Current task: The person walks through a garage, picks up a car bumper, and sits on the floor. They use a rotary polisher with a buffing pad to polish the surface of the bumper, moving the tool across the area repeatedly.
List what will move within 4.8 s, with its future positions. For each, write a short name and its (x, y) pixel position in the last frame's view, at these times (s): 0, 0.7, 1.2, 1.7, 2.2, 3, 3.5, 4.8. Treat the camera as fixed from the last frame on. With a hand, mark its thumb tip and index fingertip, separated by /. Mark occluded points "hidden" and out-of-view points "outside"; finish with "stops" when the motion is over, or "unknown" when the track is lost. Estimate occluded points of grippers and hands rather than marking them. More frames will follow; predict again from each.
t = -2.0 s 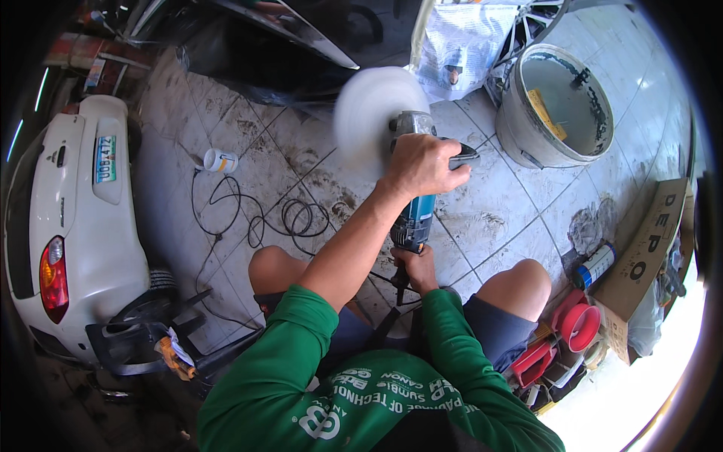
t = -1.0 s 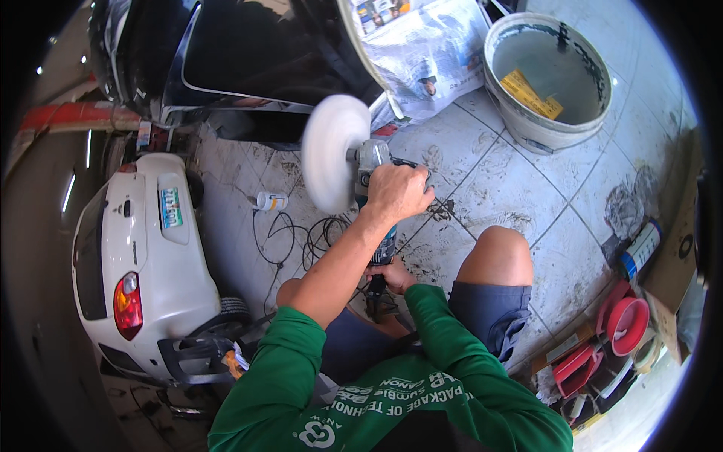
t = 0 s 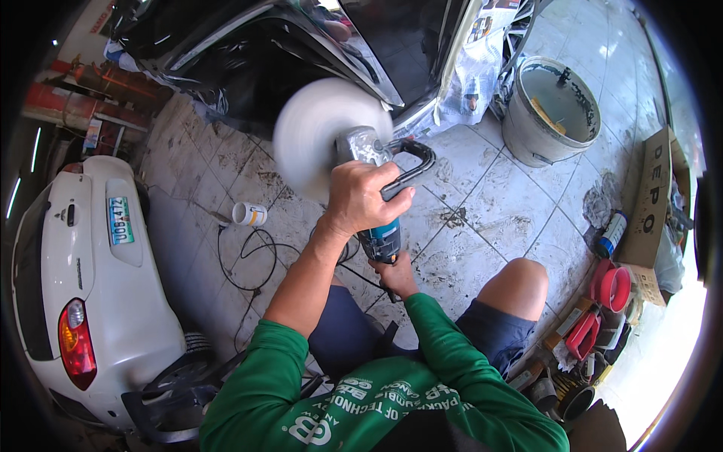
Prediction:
rotary polisher with white buffing pad: (363, 164) (345, 169) (301, 137) (337, 146) (364, 151) (332, 155) (293, 164) (237, 139)
left hand: (413, 191)/(394, 188) (381, 198)/(360, 196) (316, 166)/(302, 162) (362, 179)/(342, 175) (409, 184)/(390, 180) (359, 187)/(336, 184) (297, 204)/(283, 192) (202, 161)/(206, 158)
right hand: (369, 261)/(375, 262) (361, 263)/(368, 264) (348, 232)/(359, 229) (355, 244)/(364, 239) (368, 253)/(373, 249) (360, 240)/(366, 236) (324, 233)/(331, 225) (336, 204)/(350, 200)

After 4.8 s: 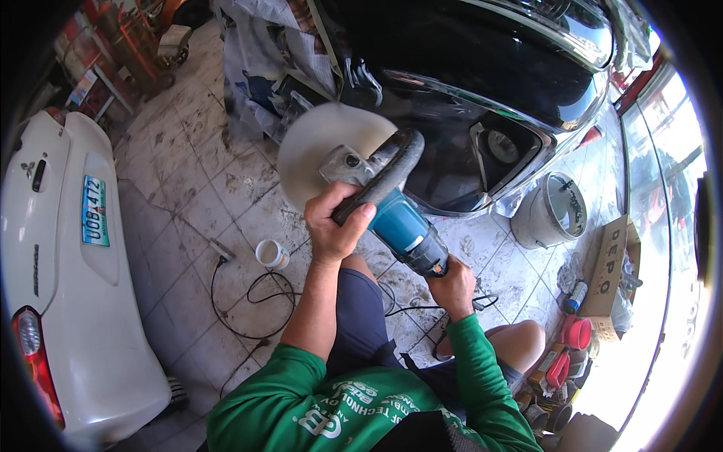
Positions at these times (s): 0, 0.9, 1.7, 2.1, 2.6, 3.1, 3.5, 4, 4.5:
rotary polisher with white buffing pad: (364, 183) (406, 188) (368, 172) (351, 159) (331, 153) (435, 188) (400, 188) (424, 187) (411, 194)
left hand: (372, 202)/(365, 198) (448, 242)/(430, 235) (412, 234)/(403, 218) (404, 221)/(390, 205) (387, 214)/(373, 199) (471, 254)/(460, 238) (448, 249)/(439, 233) (463, 253)/(455, 237) (450, 243)/(441, 231)
right hand: (428, 269)/(440, 267) (403, 277)/(409, 273) (379, 271)/(385, 262) (374, 262)/(380, 254) (366, 259)/(373, 251) (413, 286)/(421, 283) (406, 287)/(414, 280) (413, 286)/(421, 282) (409, 295)/(416, 291)

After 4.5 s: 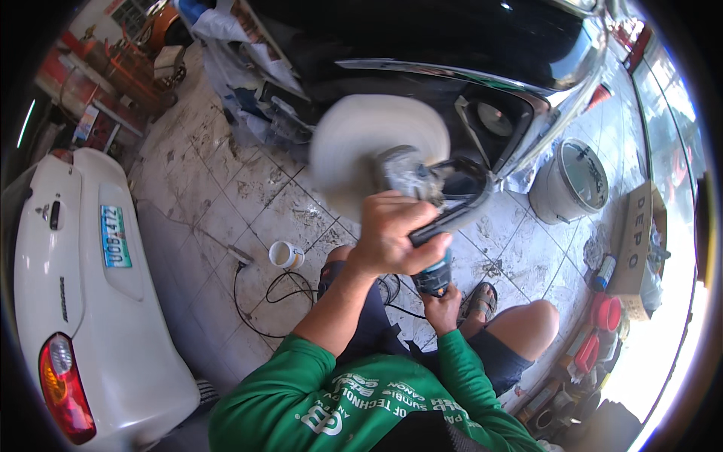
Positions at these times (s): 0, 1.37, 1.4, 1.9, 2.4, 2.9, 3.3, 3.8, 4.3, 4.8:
rotary polisher with white buffing pad: (407, 183) (384, 207) (369, 205) (426, 211) (433, 180) (425, 178) (410, 177) (428, 181) (397, 189) (383, 202)
left hand: (441, 236)/(430, 224) (437, 256)/(422, 244) (421, 255)/(407, 244) (463, 261)/(451, 249) (491, 241)/(476, 234) (481, 242)/(468, 233) (449, 245)/(437, 231) (468, 244)/(449, 233) (439, 240)/(427, 227) (428, 254)/(415, 242)
right hand: (421, 286)/(429, 282) (395, 286)/(402, 282) (391, 286)/(397, 281) (387, 289)/(398, 274) (393, 272)/(404, 250) (401, 267)/(407, 250) (422, 260)/(427, 255) (415, 268)/(421, 263) (411, 286)/(417, 280) (388, 284)/(393, 277)

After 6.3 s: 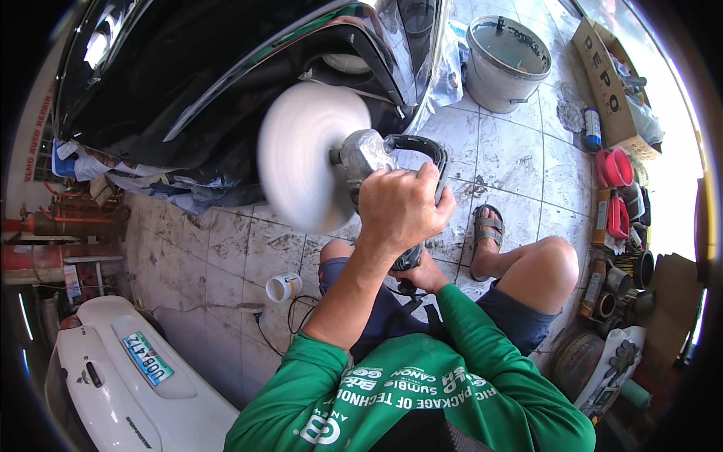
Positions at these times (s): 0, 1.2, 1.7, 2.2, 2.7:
rotary polisher with white buffing pad: (371, 167) (401, 162) (385, 165) (342, 164) (362, 187)
left hand: (445, 188)/(429, 187) (470, 175)/(454, 175) (466, 169)/(452, 171) (432, 165)/(417, 170) (441, 192)/(428, 196)
right hand: (389, 274)/(391, 265) (424, 280)/(427, 275) (423, 286)/(427, 283) (400, 276)/(400, 267) (403, 295)/(404, 290)

